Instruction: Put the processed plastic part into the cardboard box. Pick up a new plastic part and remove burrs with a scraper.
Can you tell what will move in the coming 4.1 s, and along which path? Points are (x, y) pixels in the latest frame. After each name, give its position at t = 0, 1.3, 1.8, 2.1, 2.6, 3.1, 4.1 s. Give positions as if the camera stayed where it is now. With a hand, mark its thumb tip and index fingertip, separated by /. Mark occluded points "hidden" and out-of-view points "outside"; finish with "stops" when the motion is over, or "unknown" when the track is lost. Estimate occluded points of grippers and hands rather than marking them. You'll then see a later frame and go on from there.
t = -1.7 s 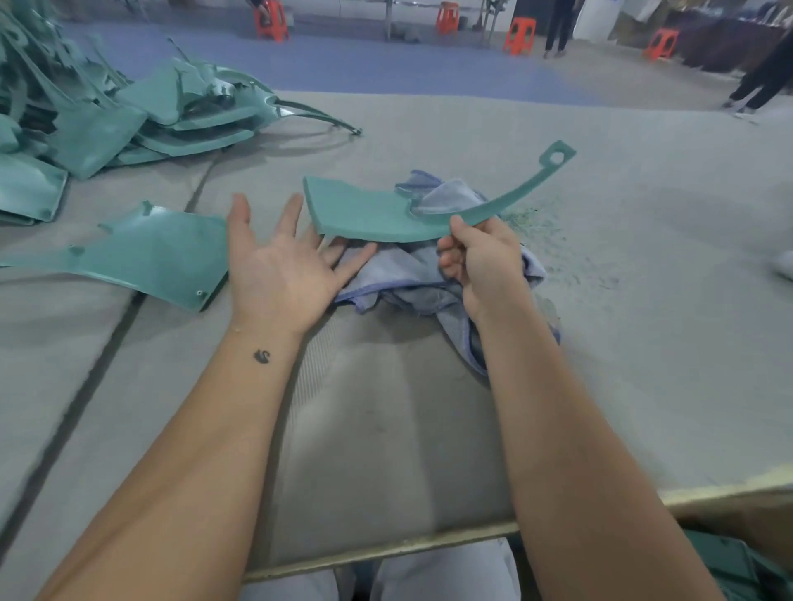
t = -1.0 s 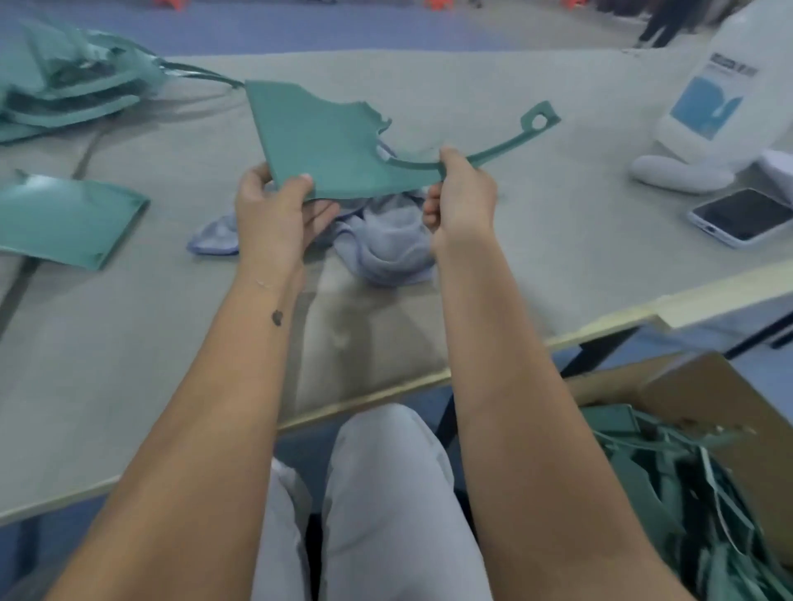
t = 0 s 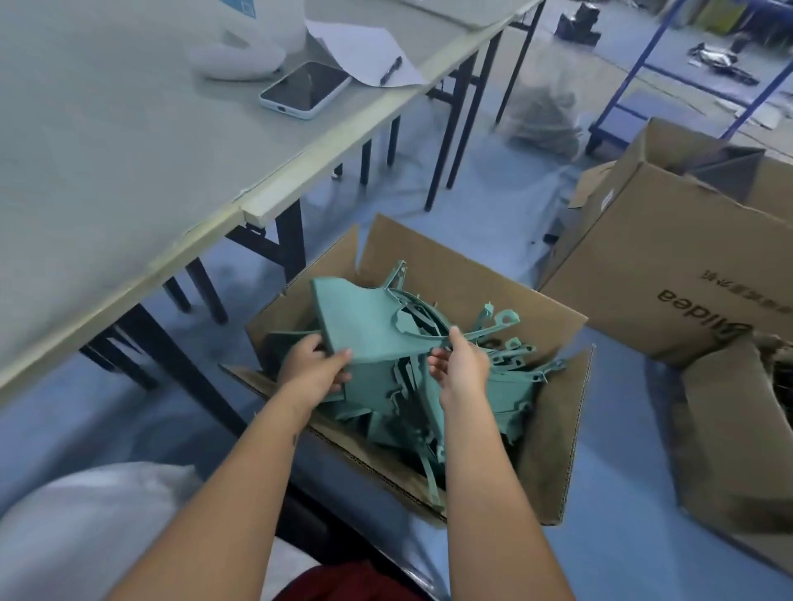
green plastic part with curved arm: (374, 326) (224, 363) hidden hidden hidden hidden hidden
left hand: (347, 351)/(343, 343) outside outside outside unknown
right hand: (450, 333)/(446, 344) outside outside outside outside outside outside

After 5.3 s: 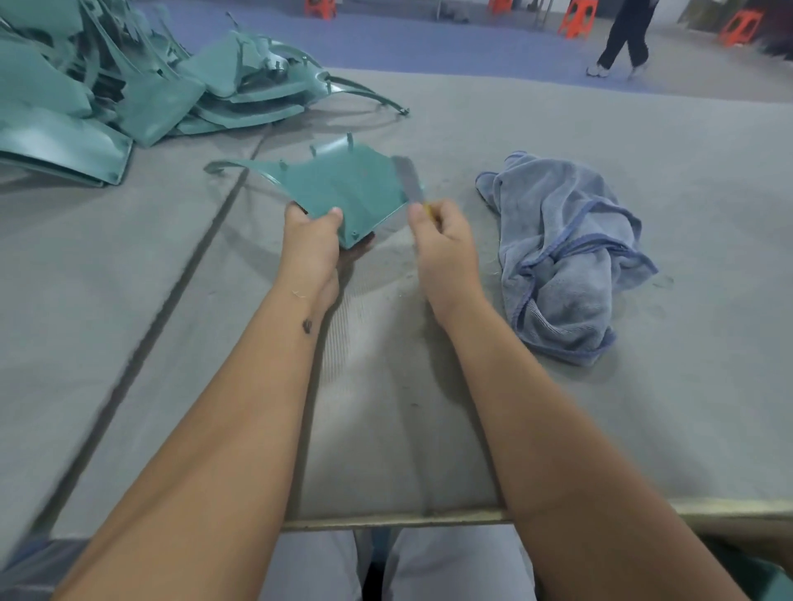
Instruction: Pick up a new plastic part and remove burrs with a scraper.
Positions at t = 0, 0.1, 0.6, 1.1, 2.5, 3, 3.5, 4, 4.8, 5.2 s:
green plastic part with curved arm: (344, 186) (344, 183) (360, 191) (346, 183) (347, 179) (370, 178) (373, 172) (368, 170) stops
yellow-handled scraper blade: (423, 203) (443, 202) (454, 202) (433, 215) (424, 213) (448, 200) (437, 203) (439, 197) (400, 226) (389, 246)
left hand: (336, 213)/(326, 195) (333, 211)/(328, 186) (332, 208)/(337, 190) (325, 205)/(336, 191) (320, 206)/(328, 190) (350, 208)/(353, 184) (347, 212)/(351, 198) stops
right hand: (413, 204)/(411, 227) (434, 206)/(432, 218) (454, 202)/(444, 211) (431, 216)/(431, 239) (418, 217)/(420, 242) (442, 200)/(429, 217) (430, 208)/(420, 226) (434, 203)/(423, 220) (401, 236)/(401, 255) (390, 248)/(395, 269)

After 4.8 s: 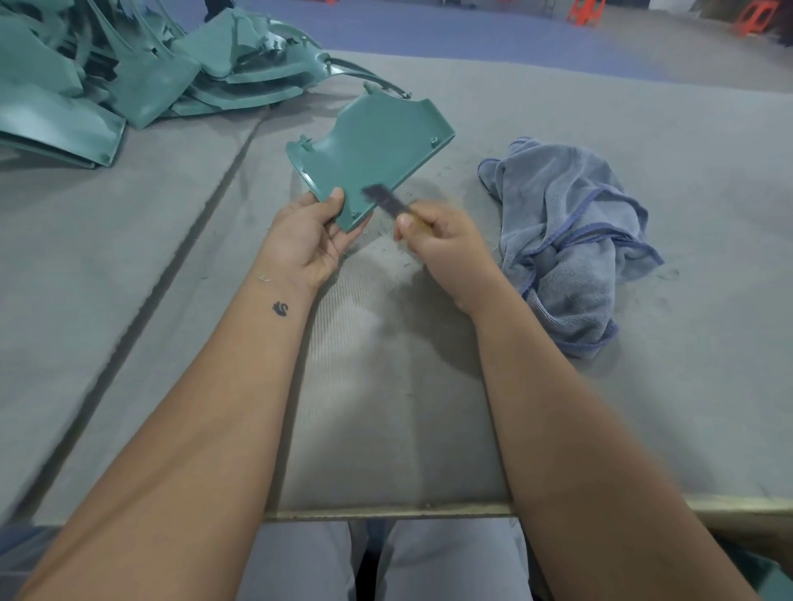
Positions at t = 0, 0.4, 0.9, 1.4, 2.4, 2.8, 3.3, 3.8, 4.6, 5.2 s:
green plastic part with curved arm: (367, 150) (364, 147) (354, 140) (369, 123) (378, 143) (378, 143) (393, 148) (365, 138) (389, 137) (384, 151)
yellow-handled scraper blade: (399, 212) (387, 233) (427, 197) (384, 221) (418, 190) (392, 221) (394, 215) (388, 227) (392, 217) (482, 161)
left hand: (344, 196)/(351, 183) (341, 194)/(349, 180) (339, 185)/(336, 162) (350, 183)/(361, 170) (355, 195)/(365, 181) (353, 198)/(365, 183) (350, 189)/(364, 190) (338, 184)/(354, 185) (356, 186)/(365, 187) (348, 187)/(353, 181)
right hand: (400, 222)/(400, 242) (389, 235)/(393, 257) (441, 176)/(396, 214) (384, 225)/(387, 231) (412, 201)/(407, 200) (392, 222)/(385, 222) (394, 216)/(388, 215) (388, 227)/(385, 232) (398, 218)/(391, 222) (484, 164)/(479, 168)

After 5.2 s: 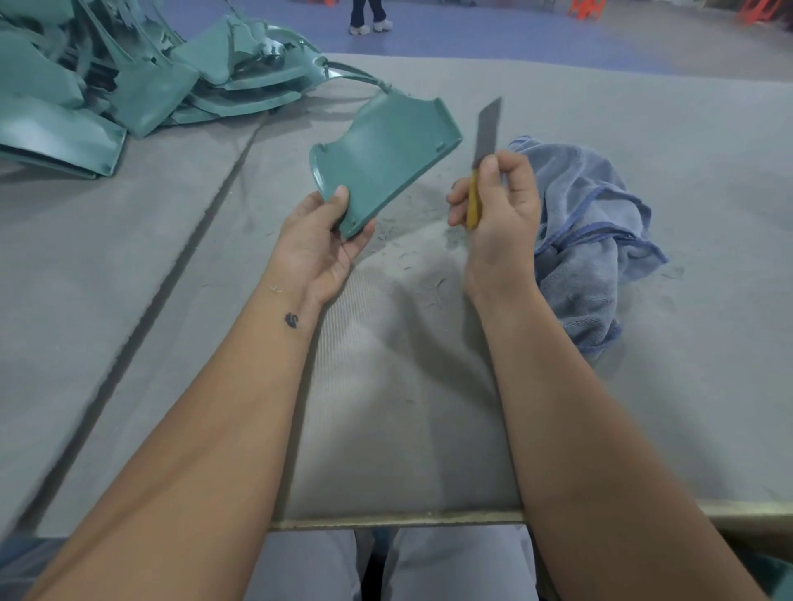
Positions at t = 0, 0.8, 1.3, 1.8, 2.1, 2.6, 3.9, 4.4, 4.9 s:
green plastic part with curved arm: (382, 155) (349, 163) (348, 165) (351, 164) (339, 162) (324, 144) (298, 149) (426, 156) (419, 162)
yellow-handled scraper blade: (481, 162) (455, 190) (440, 205) (421, 213) (400, 232) (468, 180) (428, 192) (422, 198) (446, 200)
left hand: (346, 192)/(351, 185) (342, 207)/(322, 161) (339, 211)/(323, 166) (342, 206)/(328, 168) (334, 205)/(318, 170) (308, 163)/(294, 133) (232, 167)/(273, 148) (379, 210)/(399, 228) (389, 213)/(395, 233)
right hand: (483, 165)/(477, 169) (458, 188)/(452, 199) (443, 207)/(441, 219) (424, 213)/(420, 227) (402, 231)/(401, 244) (447, 186)/(454, 187) (410, 192)/(406, 217) (418, 181)/(386, 188) (437, 188)/(420, 210)

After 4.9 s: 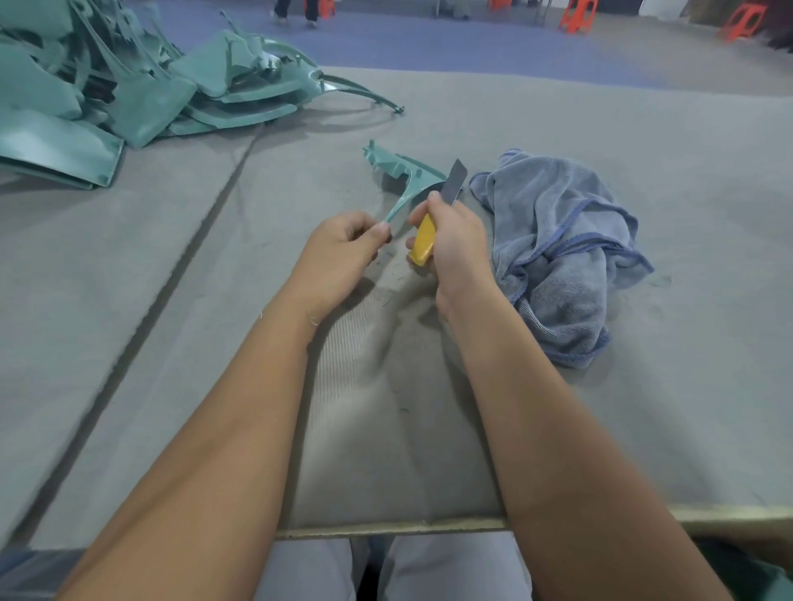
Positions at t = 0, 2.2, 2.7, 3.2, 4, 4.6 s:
green plastic part with curved arm: (411, 175) (413, 156) (418, 167) (421, 177) (426, 152) (450, 166)
yellow-handled scraper blade: (437, 212) hidden hidden (398, 215) (383, 228) (379, 230)
left hand: (382, 224)/(389, 243) (392, 234)/(393, 204) (393, 229)/(395, 210) (384, 222)/(393, 216) (354, 214)/(380, 197) (386, 231)/(382, 240)

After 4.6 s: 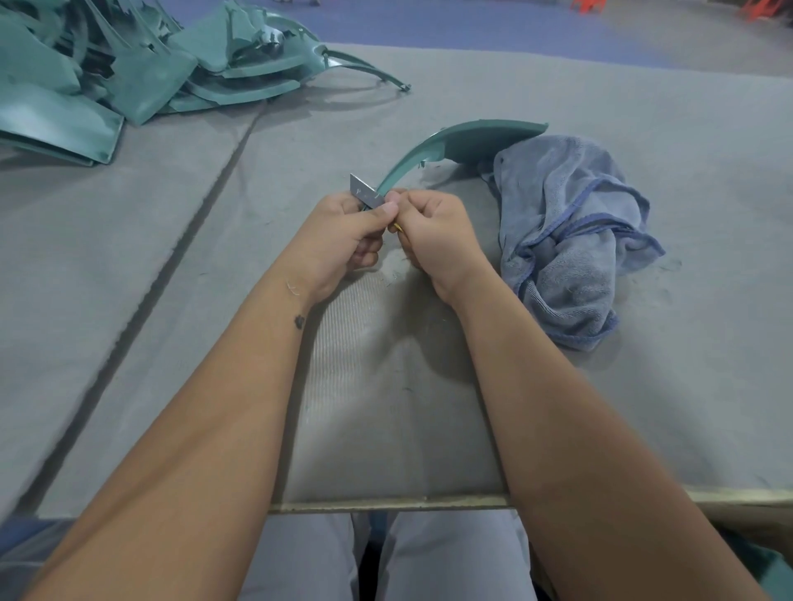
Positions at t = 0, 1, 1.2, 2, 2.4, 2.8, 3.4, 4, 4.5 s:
green plastic part with curved arm: (458, 141) (460, 147) (461, 148) (455, 132) (458, 131) (463, 132) (457, 147) (436, 162) (435, 163)
yellow-handled scraper blade: (384, 208) (408, 190) (413, 188) (369, 222) (372, 220) (373, 212) (421, 185) (387, 202) (445, 177)
left hand: (391, 209)/(387, 219) (404, 196)/(408, 214) (397, 188)/(407, 210) (307, 146)/(402, 189) (316, 151)/(403, 187) (380, 207)/(396, 189) (376, 193)/(383, 212) (380, 199)/(384, 223) (377, 183)/(372, 213)
right hand: (391, 203)/(392, 229) (417, 182)/(414, 222) (424, 178)/(418, 213) (376, 203)/(386, 238) (380, 202)/(393, 241) (386, 201)/(395, 239) (432, 179)/(439, 217) (396, 201)/(395, 223) (448, 180)/(439, 197)

